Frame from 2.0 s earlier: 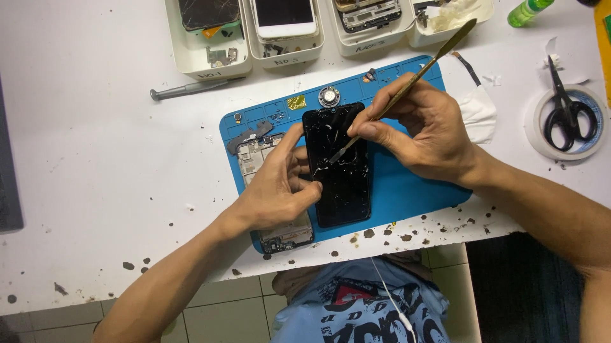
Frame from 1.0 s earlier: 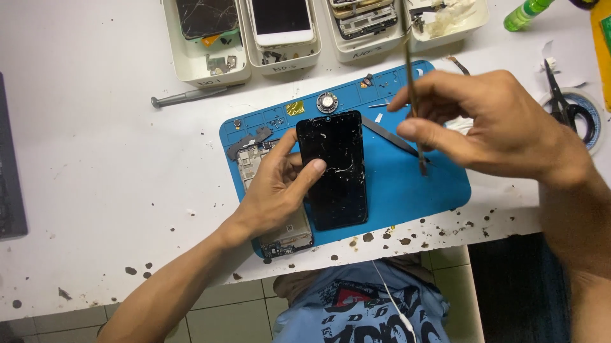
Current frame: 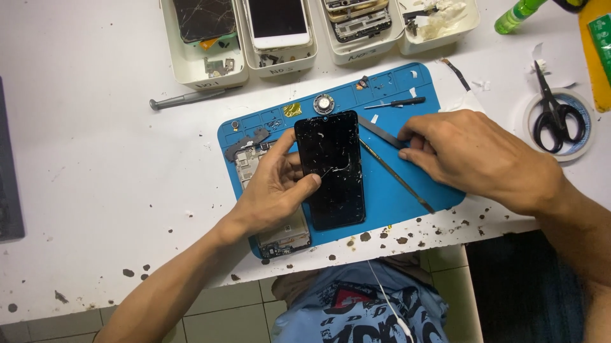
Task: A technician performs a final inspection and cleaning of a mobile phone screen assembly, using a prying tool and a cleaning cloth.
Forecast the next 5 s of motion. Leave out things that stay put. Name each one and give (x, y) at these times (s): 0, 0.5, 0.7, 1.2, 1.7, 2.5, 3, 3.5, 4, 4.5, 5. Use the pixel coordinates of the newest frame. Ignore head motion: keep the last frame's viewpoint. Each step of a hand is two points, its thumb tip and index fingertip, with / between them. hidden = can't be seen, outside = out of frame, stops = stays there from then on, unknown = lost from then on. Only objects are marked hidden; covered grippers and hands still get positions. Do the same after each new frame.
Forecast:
black tweezers: (391, 139) (431, 95) (396, 98) (392, 102) (392, 105) (399, 96) (401, 116) (398, 117) (467, 78) (413, 128) (395, 137)
left hand: (321, 178)/(323, 143) (322, 176)/(323, 147) (322, 175)/(323, 147) (322, 175)/(323, 144) (322, 175)/(324, 147) (322, 175)/(322, 148) (322, 175)/(326, 141) (322, 176)/(326, 138) (324, 175)/(324, 148) (319, 161)/(316, 164) (334, 178)/(327, 145)
right hand: (404, 157)/(404, 142) (431, 133)/(418, 120) (385, 143)/(374, 127) (375, 140)/(368, 124) (373, 142)/(368, 126) (380, 135)/(374, 118) (367, 135)/(375, 115) (365, 136)/(373, 116) (424, 106)/(427, 88) (419, 157)/(398, 118) (408, 164)/(396, 134)

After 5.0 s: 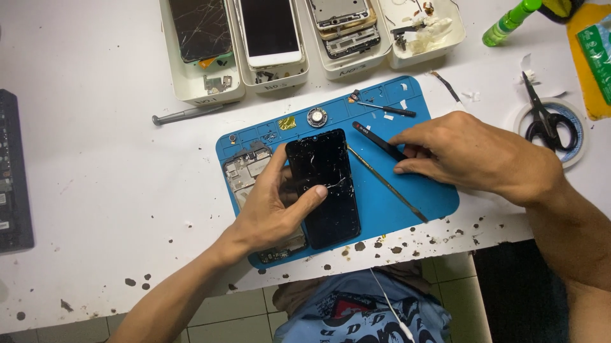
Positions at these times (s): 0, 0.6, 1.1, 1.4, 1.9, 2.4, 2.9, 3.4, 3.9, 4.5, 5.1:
white cleaning cloth: (455, 129) (455, 129) (455, 129) (455, 129) (455, 129) (466, 127) (326, 149) (319, 146) (328, 154) (318, 150) (320, 152)
left hand: (325, 188)/(320, 157) (323, 198)/(317, 166) (278, 175)/(279, 156) (284, 182)/(282, 174) (290, 174)/(287, 171) (314, 198)/(310, 154) (324, 214)/(301, 146) stops
right hand: (400, 174)/(389, 145) (362, 187)/(349, 144) (359, 184)/(349, 150) (353, 186)/(353, 164) (481, 35)/(481, 24) (462, 131)/(461, 110) (338, 153)/(344, 152) (326, 158)/(328, 156) (326, 158)/(323, 147) (330, 161)/(324, 148) (328, 162)/(325, 152)

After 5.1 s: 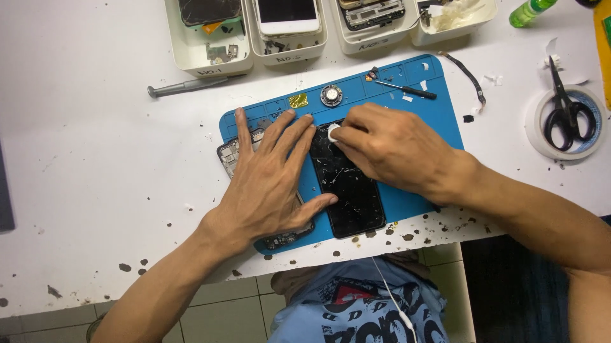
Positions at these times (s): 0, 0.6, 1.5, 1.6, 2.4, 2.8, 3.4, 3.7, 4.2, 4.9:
white cleaning cloth: (335, 132) (340, 137) (403, 116) (446, 102) (479, 109) stops
left hand: (338, 198)/(313, 127) (338, 197)/(313, 126) (338, 197)/(312, 125) (339, 197)/(313, 124) (340, 200)/(317, 140) (335, 145)/(328, 125) (317, 161)/(329, 127) (321, 146)/(326, 125) (323, 152)/(332, 122) (313, 138)/(331, 109)
right hand: (341, 144)/(339, 132) (363, 140)/(346, 135) (417, 133)/(403, 112) (449, 115)/(448, 95) (354, 168)/(338, 127) (352, 164)/(334, 123) (349, 162)/(332, 121) (351, 164)/(338, 126) (353, 164)/(342, 124) (352, 155)/(341, 112)

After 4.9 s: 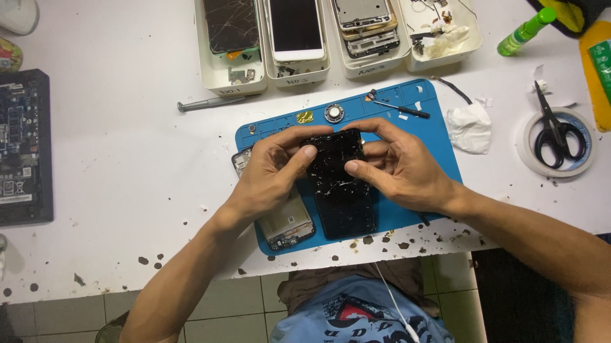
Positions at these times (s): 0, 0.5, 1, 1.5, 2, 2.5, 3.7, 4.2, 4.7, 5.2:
cracked black phone screen: (341, 184) (340, 185) (343, 172) (344, 172) (344, 167) (355, 151) (334, 156) stops
left hand: (314, 148)/(331, 124) (317, 152)/(330, 125) (330, 164)/(334, 128) (340, 163)/(337, 129) (330, 165)/(335, 128) (313, 152)/(323, 131) (337, 148)/(335, 124) (339, 157)/(334, 124) (335, 158)/(331, 122) (314, 138)/(329, 134)
right hand: (349, 165)/(339, 127) (350, 164)/(341, 127) (357, 155)/(353, 114) (364, 145)/(354, 116) (365, 138)/(357, 110) (378, 119)/(369, 90) (352, 129)/(343, 101) (351, 129)/(342, 100) (355, 132)/(345, 102) (355, 155)/(342, 101)

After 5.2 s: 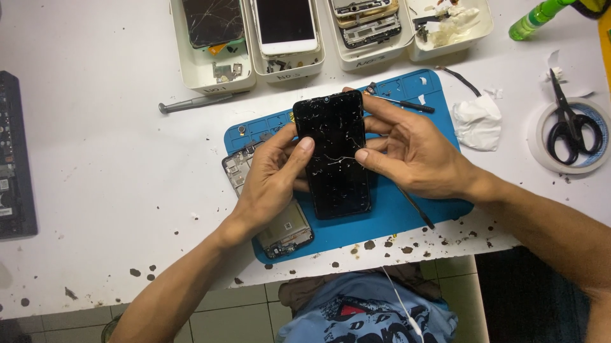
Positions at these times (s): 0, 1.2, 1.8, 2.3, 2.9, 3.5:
left hand: (312, 143)/(327, 136) (314, 146)/(331, 126) (304, 138)/(322, 134) (307, 143)/(314, 153) (309, 146)/(311, 161) (303, 140)/(314, 142)
right hand: (357, 159)/(342, 99) (362, 141)/(341, 91) (367, 156)/(348, 97) (357, 145)/(354, 111) (361, 143)/(367, 107) (366, 169)/(356, 136)

